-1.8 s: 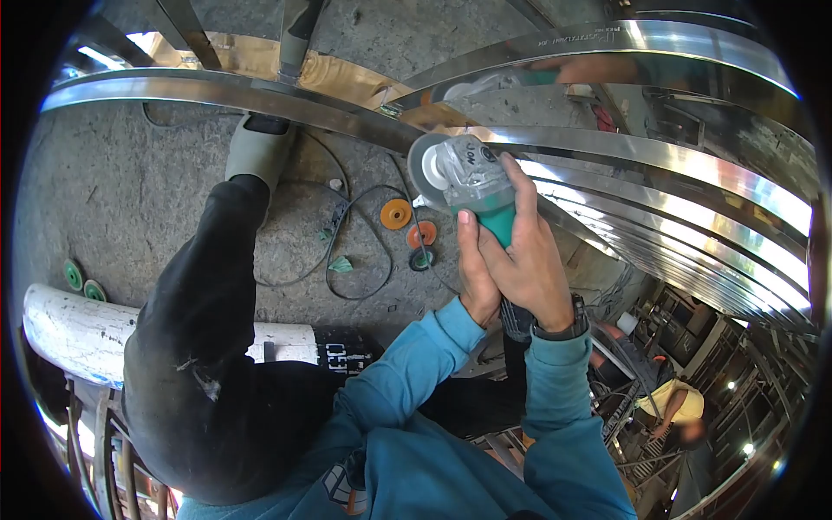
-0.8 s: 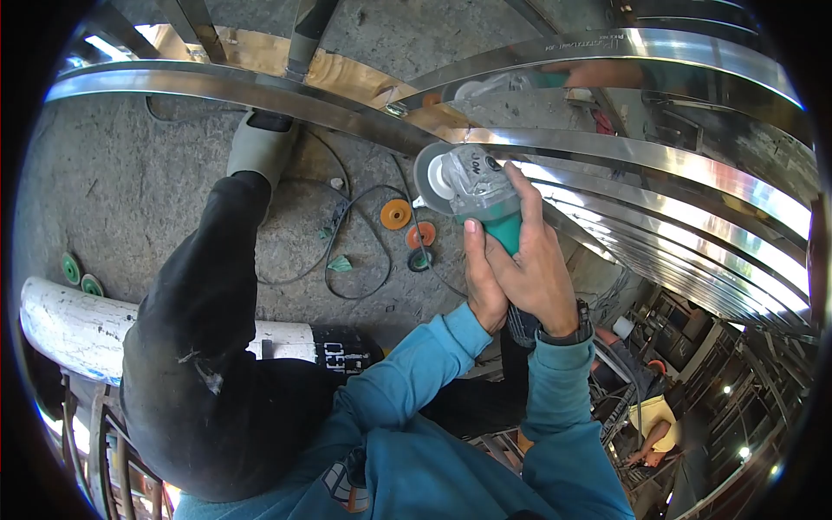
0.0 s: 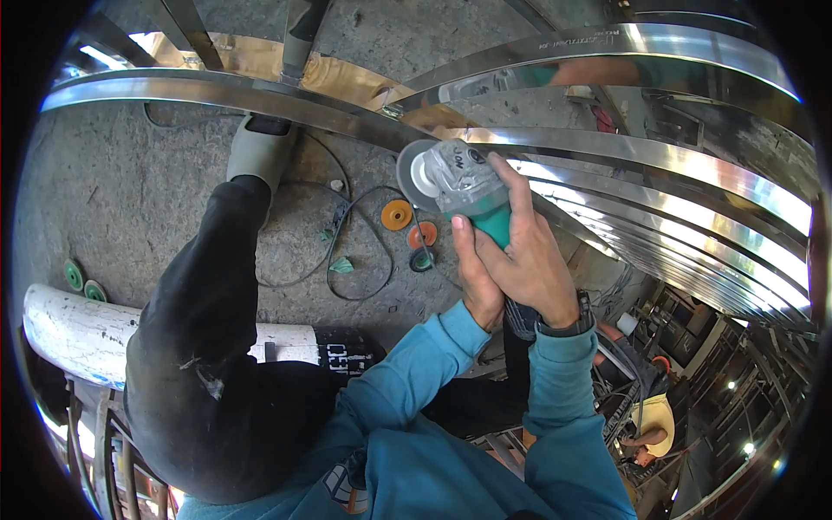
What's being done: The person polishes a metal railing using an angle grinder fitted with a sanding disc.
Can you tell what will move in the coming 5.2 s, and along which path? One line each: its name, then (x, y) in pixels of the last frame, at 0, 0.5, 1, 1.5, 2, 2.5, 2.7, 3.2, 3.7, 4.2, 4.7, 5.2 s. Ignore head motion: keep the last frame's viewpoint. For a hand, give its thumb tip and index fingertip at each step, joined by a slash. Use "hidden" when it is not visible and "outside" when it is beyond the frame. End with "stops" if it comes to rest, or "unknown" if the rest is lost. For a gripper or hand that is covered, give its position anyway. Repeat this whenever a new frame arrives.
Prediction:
green angle grinder: (491, 222) (494, 212) (500, 218) (521, 273) (518, 288) (504, 273) (502, 274) (520, 297) (488, 311) (496, 313) (556, 281) (559, 283)
gray sanding disc with white backing: (420, 173) (425, 159) (433, 162) (473, 214) (480, 233) (459, 218) (457, 222) (496, 249) (489, 268) (500, 269) (542, 230) (541, 230)
left hand: (452, 213)/(491, 194) (455, 200)/(495, 188) (470, 199)/(499, 192) (495, 258)/(513, 239) (488, 279)/(503, 261) (464, 270)/(490, 251) (462, 270)/(489, 250) (507, 286)/(513, 284) (503, 321)/(475, 304) (502, 299)/(488, 301) (541, 270)/(545, 266) (542, 267)/(550, 266)
right hand: (478, 229)/(505, 155) (479, 216)/(512, 147) (487, 218)/(524, 154) (515, 280)/(544, 221) (515, 292)/(551, 242) (500, 280)/(534, 223) (497, 278)/(530, 223) (509, 299)/(546, 266) (489, 309)/(497, 282) (493, 314)/(529, 288) (550, 284)/(586, 248) (553, 283)/(588, 247)

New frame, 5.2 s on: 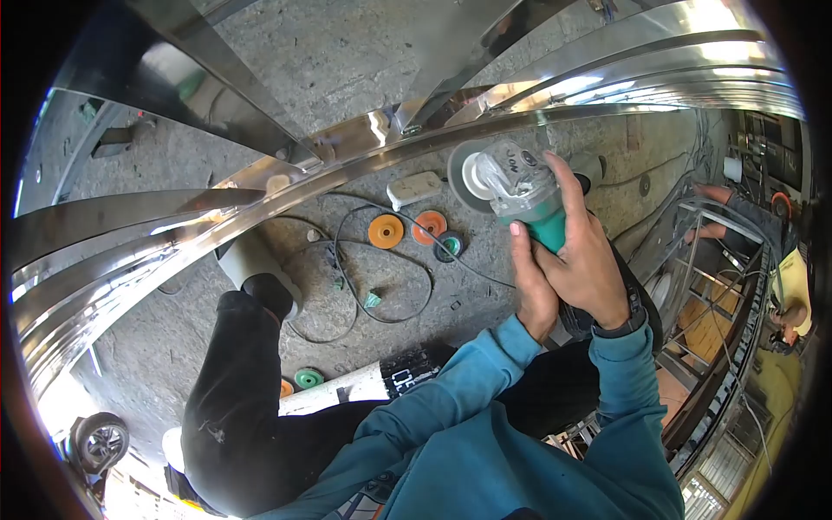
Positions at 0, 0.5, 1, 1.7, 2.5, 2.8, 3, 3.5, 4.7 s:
green angle grinder: (546, 229) (588, 249) (574, 249) (568, 247) (541, 320) (523, 327) (507, 317) (480, 318) (476, 329)
gray sanding disc with white backing: (471, 175) (572, 194) (552, 185) (552, 181) (553, 261) (532, 273) (504, 261) (464, 268) (484, 233)
left hand: (504, 223)/(538, 203) (506, 169)/(453, 117) (504, 170)/(457, 113) (551, 211)/(520, 202) (506, 397)/(543, 375) (489, 403)/(528, 381) (503, 376)/(468, 330) (499, 360)/(484, 354) (438, 310)/(442, 311)
right hand: (530, 238)/(551, 154) (586, 235)/(617, 213) (571, 233)/(598, 205) (567, 229)/(597, 204) (544, 290)/(555, 252) (520, 297)/(532, 261) (507, 297)/(519, 258) (482, 299)/(474, 269) (491, 339)/(459, 333)

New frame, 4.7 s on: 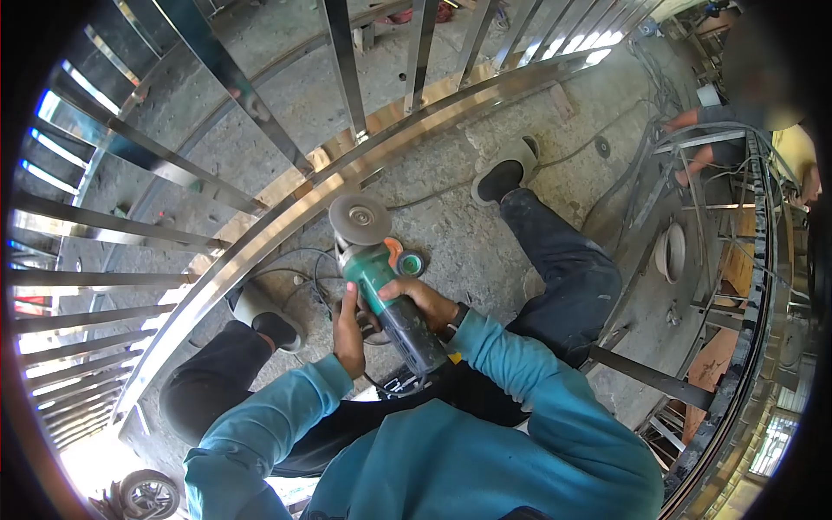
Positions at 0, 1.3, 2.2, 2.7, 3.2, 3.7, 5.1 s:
green angle grinder: (386, 296) (364, 330) (366, 337) (365, 336) (364, 323) (355, 313) (366, 317)
gray sanding disc with white backing: (360, 217) (364, 265) (365, 274) (368, 274) (385, 258) (387, 251) (399, 244)
left hand: (346, 284)/(370, 295) (375, 311)/(366, 310) (372, 304)/(371, 313) (378, 317)/(371, 314) (384, 312)/(342, 271) (378, 303)/(340, 251) (385, 305)/(352, 249)
right hand: (381, 292)/(365, 298) (359, 288)/(385, 232) (350, 315)/(372, 254) (353, 301)/(373, 247) (372, 261)/(377, 233) (379, 260)/(390, 212) (381, 255)/(396, 214)

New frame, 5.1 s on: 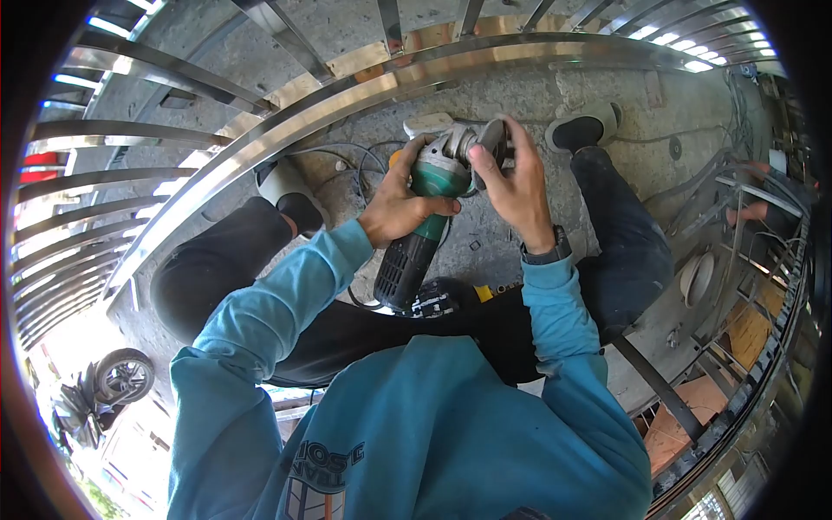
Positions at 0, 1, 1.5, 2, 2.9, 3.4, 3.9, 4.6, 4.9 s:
green angle grinder: (426, 218) (428, 195) (427, 188) (428, 183) (440, 236) (438, 226) (442, 196) (436, 214) (444, 221)
gray sanding disc with white backing: (491, 151) (510, 139) (517, 141) (520, 140) (521, 172) (518, 149) (540, 140) (503, 112) (512, 132)
small metal lock nut: hidden hidden hidden hidden (525, 174) (516, 153) (516, 146) (516, 136) (516, 132)
left hand: (455, 210)/(430, 140) (465, 193)/(429, 109) (465, 192)/(445, 108) (467, 189)/(449, 104) (485, 225)/(459, 143) (482, 205)/(450, 133) (493, 204)/(470, 107) (476, 187)/(432, 118) (481, 194)/(441, 134)
right hand: (471, 155)/(494, 119) (499, 168)/(527, 93) (552, 122)/(535, 96) (550, 124)/(532, 97) (557, 182)/(548, 127) (501, 170)/(529, 115) (512, 158)/(548, 101) (489, 233)/(491, 147) (466, 164)/(531, 94)

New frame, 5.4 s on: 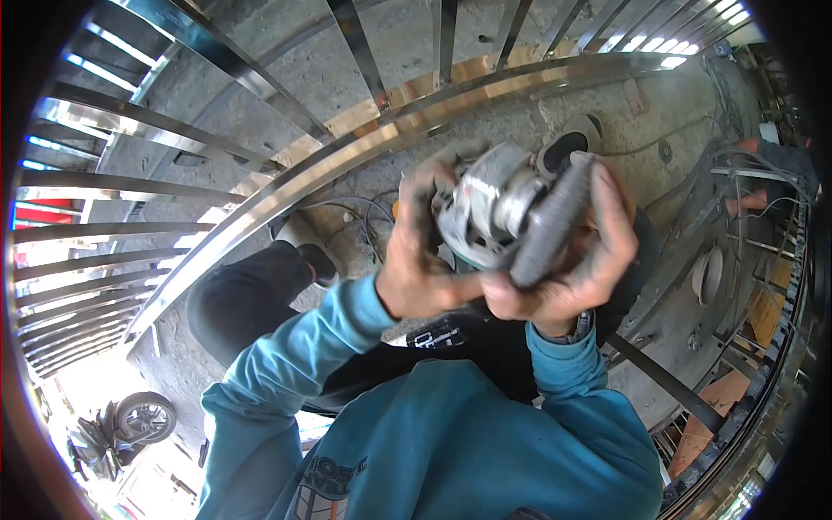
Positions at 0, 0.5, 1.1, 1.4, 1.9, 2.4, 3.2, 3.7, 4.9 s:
green angle grinder: (468, 234) (455, 219) (426, 216) (424, 218) (440, 233) (436, 265) (431, 267) (434, 270) (413, 255)
gray sanding disc with white backing: (553, 224) (575, 206) (511, 158) (510, 155) (537, 179) (496, 174) (475, 167) (492, 158) hidden
left hand: (508, 281)/(463, 172) (513, 261)/(460, 219) (467, 241)/(397, 155) (461, 226)/(400, 143) (476, 254)/(443, 161) (465, 240)/(433, 165) (455, 229)/(415, 177) (456, 231)/(415, 182) (416, 220)/(416, 179)
right hand: (477, 279)/(606, 167) (603, 284)/(603, 128) (593, 245)/(599, 113) (553, 235)/(580, 100) (507, 190)/(533, 125) (559, 212)/(562, 189) (477, 186)/(495, 157) (481, 169)/(490, 145) (483, 194)/(492, 190)

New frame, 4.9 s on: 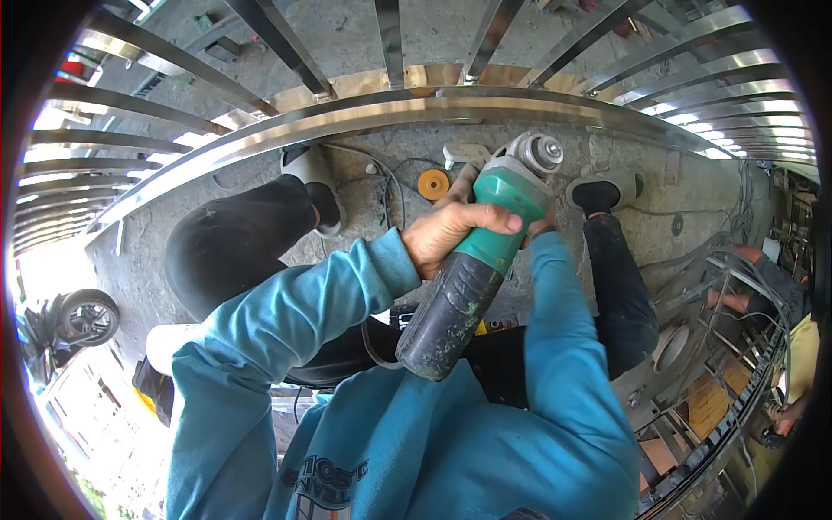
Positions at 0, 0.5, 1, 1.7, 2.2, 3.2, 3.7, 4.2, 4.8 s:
green angle grinder: (481, 250) (485, 284) (480, 279) (475, 281) (474, 280) (474, 283) (473, 280) (466, 275) (466, 265)
gray polishing disc with green center: hidden (572, 204) (578, 206) (579, 214) (554, 209) (555, 217) (553, 214) (546, 200) (539, 186)
small metal lock nut: hidden hidden hidden (627, 237) (620, 208) (578, 222) (578, 219) (571, 204) (559, 190)
left hand: (511, 221)/(503, 172) (523, 275)/(512, 197) (509, 275)/(504, 192) (502, 278)/(501, 198) (500, 277)/(502, 198) (502, 282)/(503, 198) (500, 279)/(497, 196) (496, 268)/(483, 187) (495, 254)/(477, 182)
right hand: (514, 198)/(522, 198) (606, 195)/(579, 196) (608, 207)/(584, 220) (569, 247)/(602, 178) (619, 212)/(636, 187) (592, 225)/(605, 214) (588, 225)/(601, 217) (595, 237)/(592, 213) (584, 232)/(577, 199)

